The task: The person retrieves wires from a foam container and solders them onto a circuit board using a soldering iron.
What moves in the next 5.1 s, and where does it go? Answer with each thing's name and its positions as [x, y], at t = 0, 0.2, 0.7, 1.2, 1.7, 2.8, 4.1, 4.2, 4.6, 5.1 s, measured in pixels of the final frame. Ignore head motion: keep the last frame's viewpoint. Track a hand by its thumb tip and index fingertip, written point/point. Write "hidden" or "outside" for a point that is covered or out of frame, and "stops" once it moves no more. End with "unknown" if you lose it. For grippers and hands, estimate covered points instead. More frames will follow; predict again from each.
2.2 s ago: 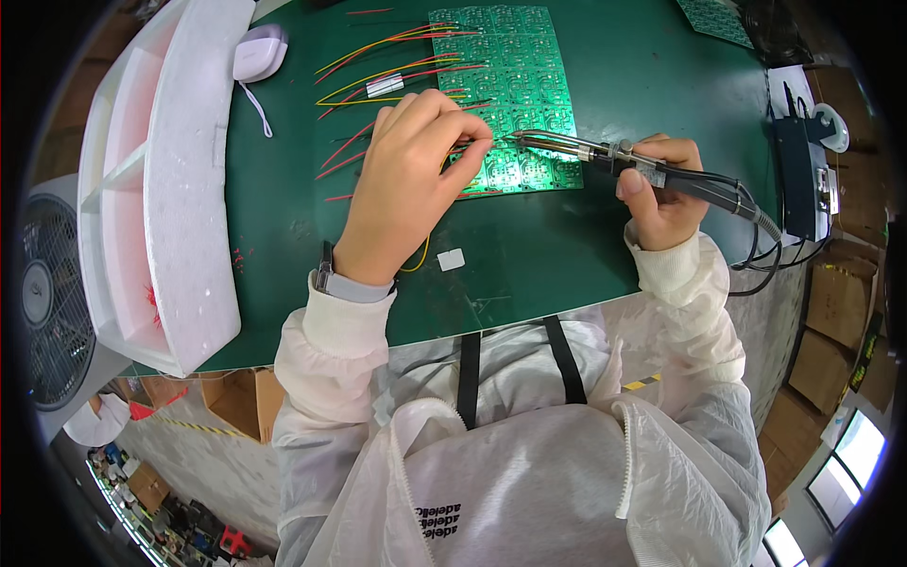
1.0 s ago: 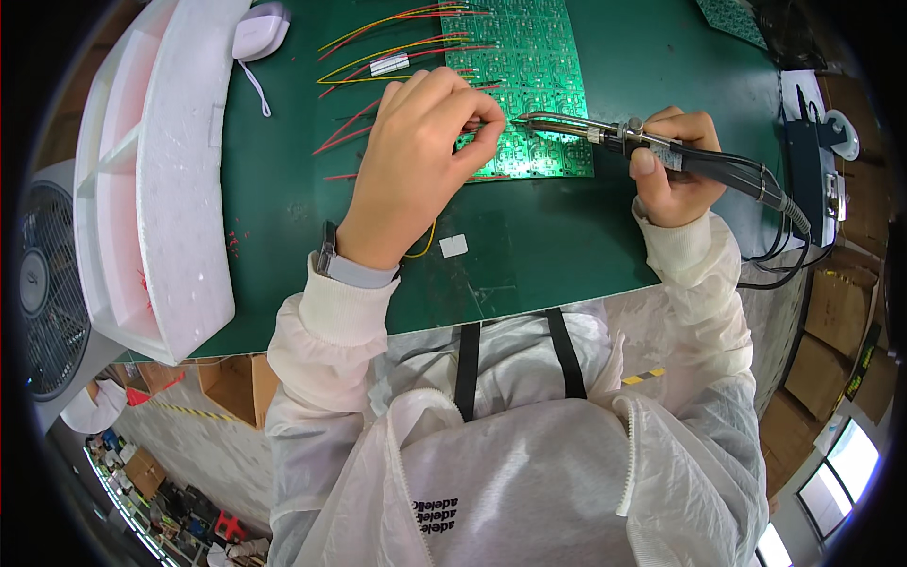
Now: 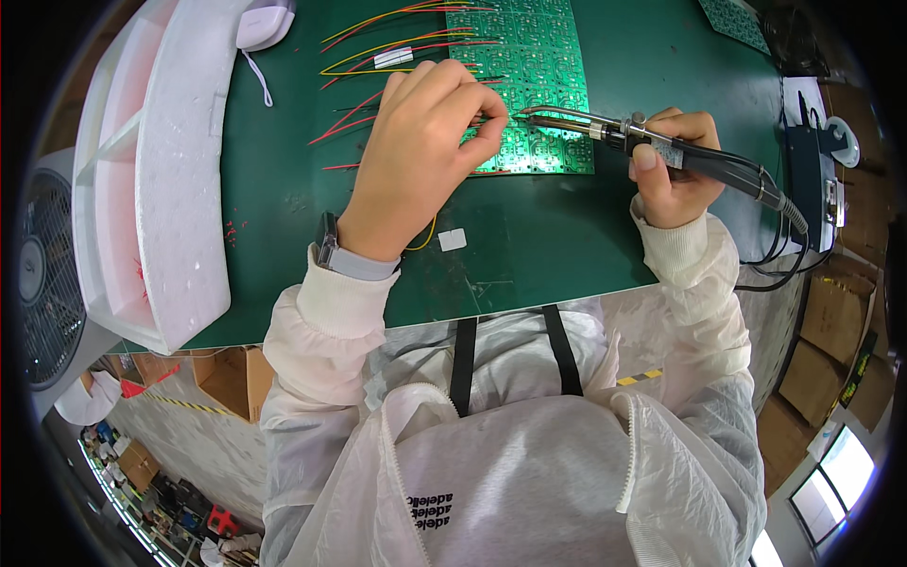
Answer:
soldering iron with solder feeder: [655, 145] [693, 138] [741, 142] [716, 144] [699, 110] [681, 108] [666, 147] [660, 152] [655, 164] [649, 165]
black wire: [476, 123] [477, 122] [479, 123] [443, 119] [407, 116] [407, 116] hidden hidden hidden hidden
black wire: hidden hidden hidden hidden hidden [113, 202] [462, 127] [464, 128] [465, 134] [466, 138]
left hand: [486, 122]/[490, 116] [487, 121]/[489, 117] [487, 121]/[483, 123] [520, 185]/[519, 131] [100, 178]/[86, 165] [106, 196]/[105, 195] [481, 124]/[481, 114] [480, 130]/[484, 120] [475, 133]/[479, 124] [473, 134]/[481, 126]
right hand: [628, 147]/[654, 130] [676, 144]/[693, 132] [718, 142]/[748, 137] [730, 148]/[716, 140] [699, 111]/[695, 95] [680, 114]/[688, 96] [651, 153]/[669, 132] [644, 159]/[669, 138] [636, 173]/[665, 146] [636, 172]/[659, 147]

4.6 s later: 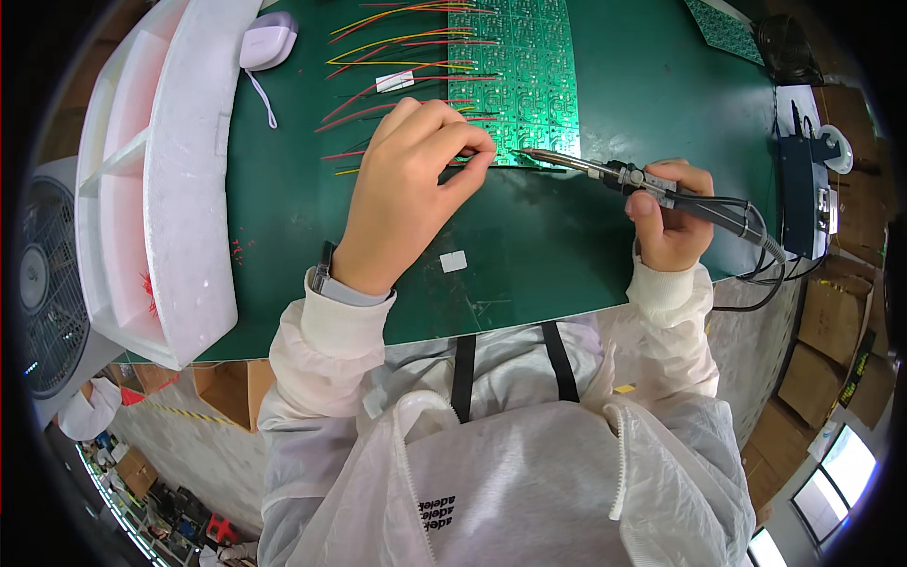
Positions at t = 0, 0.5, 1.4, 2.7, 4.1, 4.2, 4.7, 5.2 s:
soldering iron with solder feeder: [646, 184] [640, 186] [642, 186] [644, 180] [639, 182] [656, 178] [696, 138] [691, 136]
green circuit board panel: [513, 75] [513, 75] [513, 75] [513, 75] [513, 75] [513, 75] [511, 77] [518, 97]
black wire: [462, 159] [463, 163] [464, 161] [466, 163] [460, 161] [460, 161] [455, 187] [450, 214]
right hand: [627, 194]/[656, 167] [627, 194]/[650, 169] [630, 191]/[647, 166] [624, 183]/[648, 164] [614, 187]/[642, 161] [630, 185]/[652, 162] [680, 140]/[707, 128] [674, 142]/[700, 129]

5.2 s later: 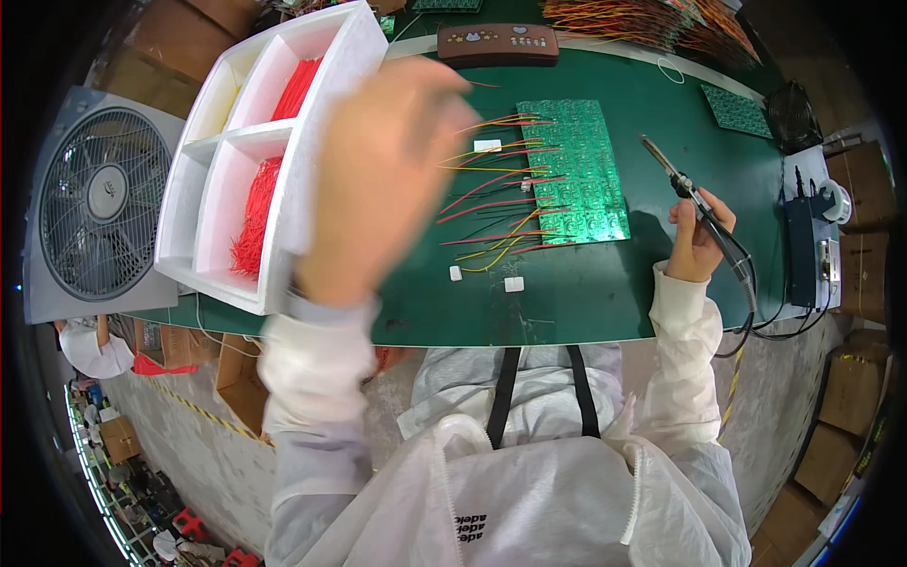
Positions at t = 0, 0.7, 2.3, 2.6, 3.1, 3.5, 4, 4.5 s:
soldering iron with solder feeder: [693, 198] [678, 191] [662, 140] [652, 143] [643, 144] [640, 141] [639, 144] [634, 146]
left hand: [459, 125]/[451, 90] [201, 107]/[198, 109] [532, 108]/[529, 105] [534, 117]/[532, 114] [534, 121]/[533, 116] stops
right hand: [679, 204]/[700, 192] [667, 196]/[688, 186] [645, 131]/[661, 132] [638, 135]/[653, 136] [633, 134]/[644, 137] [630, 133]/[639, 136] [620, 139]/[636, 138] [613, 148]/[633, 139]

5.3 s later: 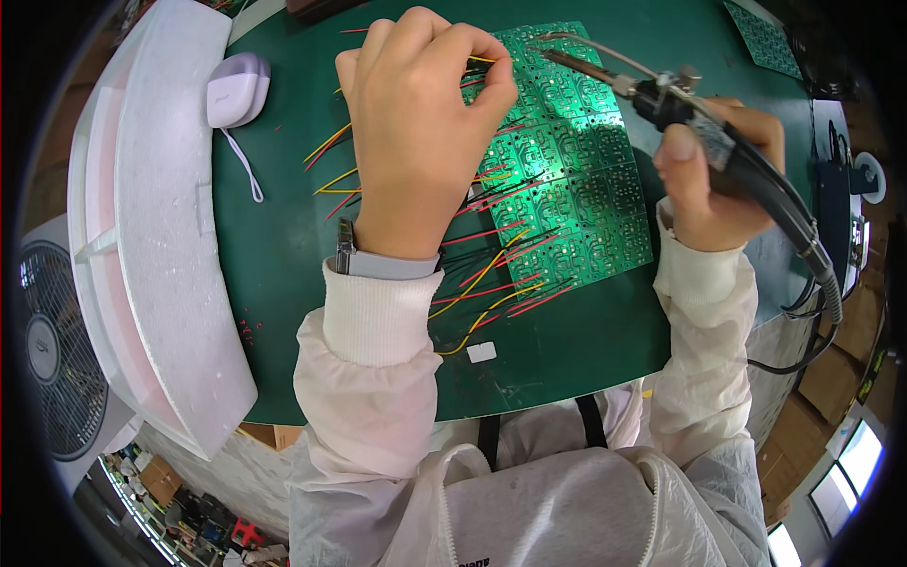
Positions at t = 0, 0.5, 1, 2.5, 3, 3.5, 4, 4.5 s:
soldering iron with solder feeder: [697, 126] [721, 83] [730, 77] [699, 70] [694, 70] [689, 61] [692, 97] [719, 143]
yellow wire: [479, 58] [474, 59] [424, 94] stops
yellow wire: hidden hidden hidden hidden [100, 157] [188, 121] [489, 115] [496, 104]
left hand: [509, 70]/[511, 65] [495, 64]/[488, 55] unknown
right hand: [656, 129]/[696, 108] [699, 87]/[732, 75] [711, 74]/[716, 60] [683, 71]/[698, 53] [677, 71]/[693, 52] [676, 70]/[692, 53] [674, 102]/[701, 82] [696, 139]/[724, 121]

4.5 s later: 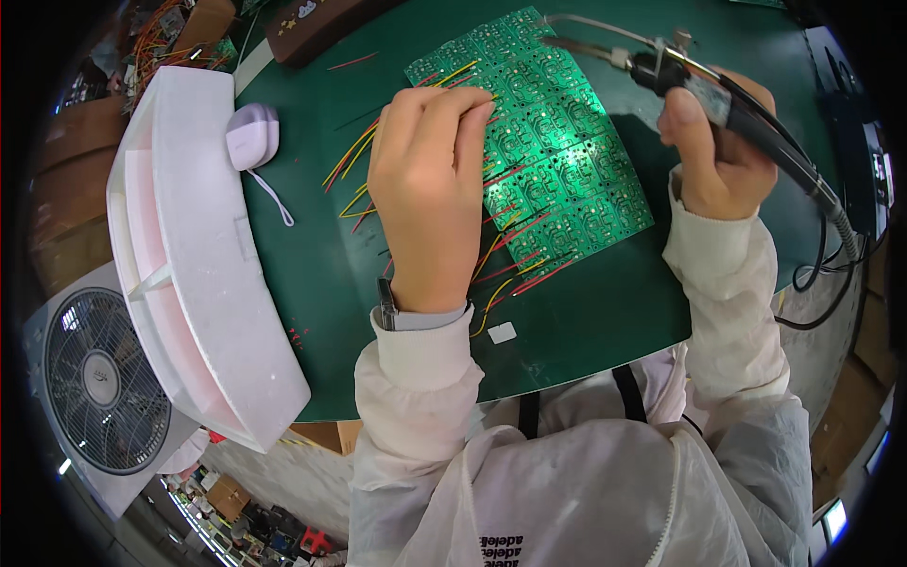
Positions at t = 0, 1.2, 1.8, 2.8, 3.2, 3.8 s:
soldering iron with solder feeder: [694, 92] [682, 121] [681, 120] [670, 150] [690, 137] [669, 142]
right hand: [669, 93]/[694, 67] [660, 113]/[672, 100] [653, 117]/[672, 105] [626, 156]/[671, 126] [647, 147]/[688, 115] [634, 150]/[664, 116]

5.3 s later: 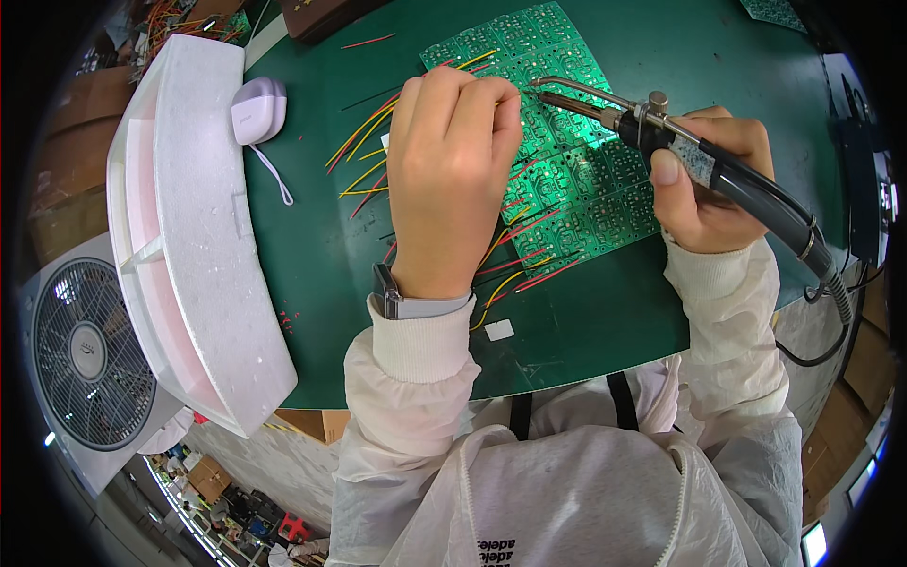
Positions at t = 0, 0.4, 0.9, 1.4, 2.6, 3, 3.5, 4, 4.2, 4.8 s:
soldering iron with solder feeder: [682, 150] [711, 130] [665, 99] [671, 100] [701, 155] [728, 192] [722, 208] [718, 204] [716, 203] [718, 210]
yellow wire: hidden [501, 101] [426, 143] stops
yellow wire: hidden hidden hidden hidden [500, 162] [507, 146] [513, 150] stops
right hand: [643, 155]/[684, 126] [670, 130]/[718, 109] [647, 111]/[675, 78] [641, 101]/[675, 73] [675, 160]/[708, 138] [714, 181]/[731, 172] [711, 197]/[725, 191] [702, 193]/[719, 190] [703, 192]/[719, 187] [698, 203]/[720, 194]

